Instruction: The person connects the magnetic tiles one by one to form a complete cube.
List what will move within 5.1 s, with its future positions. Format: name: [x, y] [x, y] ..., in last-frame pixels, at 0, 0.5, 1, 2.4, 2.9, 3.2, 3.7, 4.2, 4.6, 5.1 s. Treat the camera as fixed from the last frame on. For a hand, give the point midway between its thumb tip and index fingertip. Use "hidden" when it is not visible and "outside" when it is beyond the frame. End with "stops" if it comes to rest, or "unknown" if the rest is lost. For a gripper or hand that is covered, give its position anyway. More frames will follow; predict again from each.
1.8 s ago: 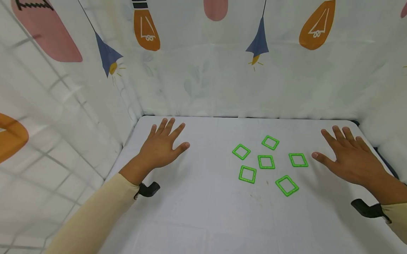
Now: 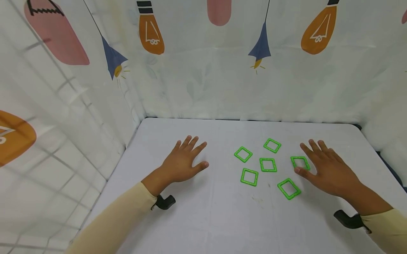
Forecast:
green square magnetic tile: [249, 177] [249, 177] [249, 177] [249, 177] [249, 177] [249, 177] [250, 177] [245, 182] [243, 185] [241, 187]
right hand: [296, 158] [289, 162] [281, 166] [259, 177] [254, 180] [252, 181] [251, 182] [246, 187] [243, 190] [241, 192]

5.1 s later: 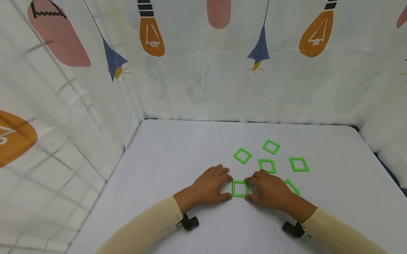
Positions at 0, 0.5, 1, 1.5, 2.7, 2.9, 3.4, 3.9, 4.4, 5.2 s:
right hand: [241, 193] [240, 192] [246, 188] [258, 176] [267, 167] [267, 167] [267, 166] [268, 167] [269, 167] [265, 170]

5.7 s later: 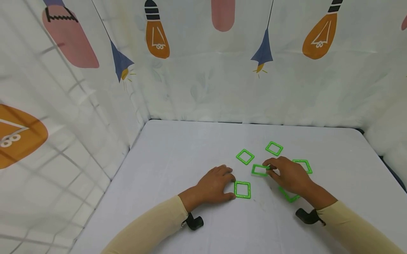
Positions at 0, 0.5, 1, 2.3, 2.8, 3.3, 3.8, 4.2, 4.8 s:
green square magnetic tile: [261, 170] [256, 171] [252, 172] [244, 176] stops
left hand: [229, 190] [229, 190] [229, 190] [229, 190] [229, 190] [228, 191] [228, 190] [230, 180] [232, 180]
right hand: [261, 172] [257, 173] [252, 174] [244, 177] stops

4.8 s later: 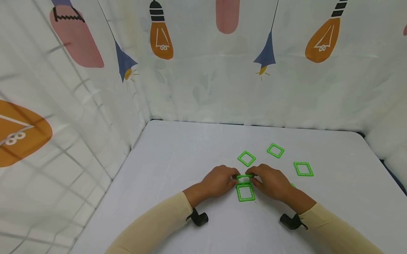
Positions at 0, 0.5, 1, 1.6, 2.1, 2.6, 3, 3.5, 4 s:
left hand: [233, 181] [233, 184] [234, 185] [232, 188] stops
right hand: [244, 181] [245, 180] [245, 187] [246, 184] [247, 179] [249, 177] [258, 176] [268, 178] [277, 181]

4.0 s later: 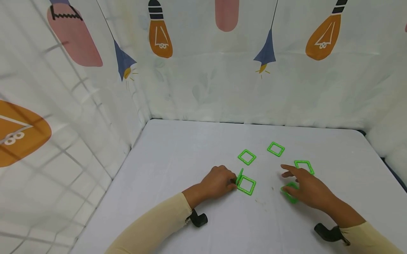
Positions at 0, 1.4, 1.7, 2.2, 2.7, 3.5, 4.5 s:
green square magnetic tile: [292, 193] [292, 193] [293, 192] [294, 188] [293, 185] [286, 175] [271, 170]
right hand: [278, 180] [293, 188] [293, 187] [293, 190] [292, 186] [287, 176] [270, 172]

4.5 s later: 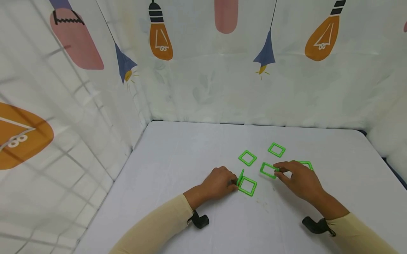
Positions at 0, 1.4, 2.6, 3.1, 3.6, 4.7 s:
green square magnetic tile: [270, 170] [257, 172] [251, 174] stops
right hand: [271, 173] [257, 174] [251, 177] [250, 177] [251, 176] [250, 181]

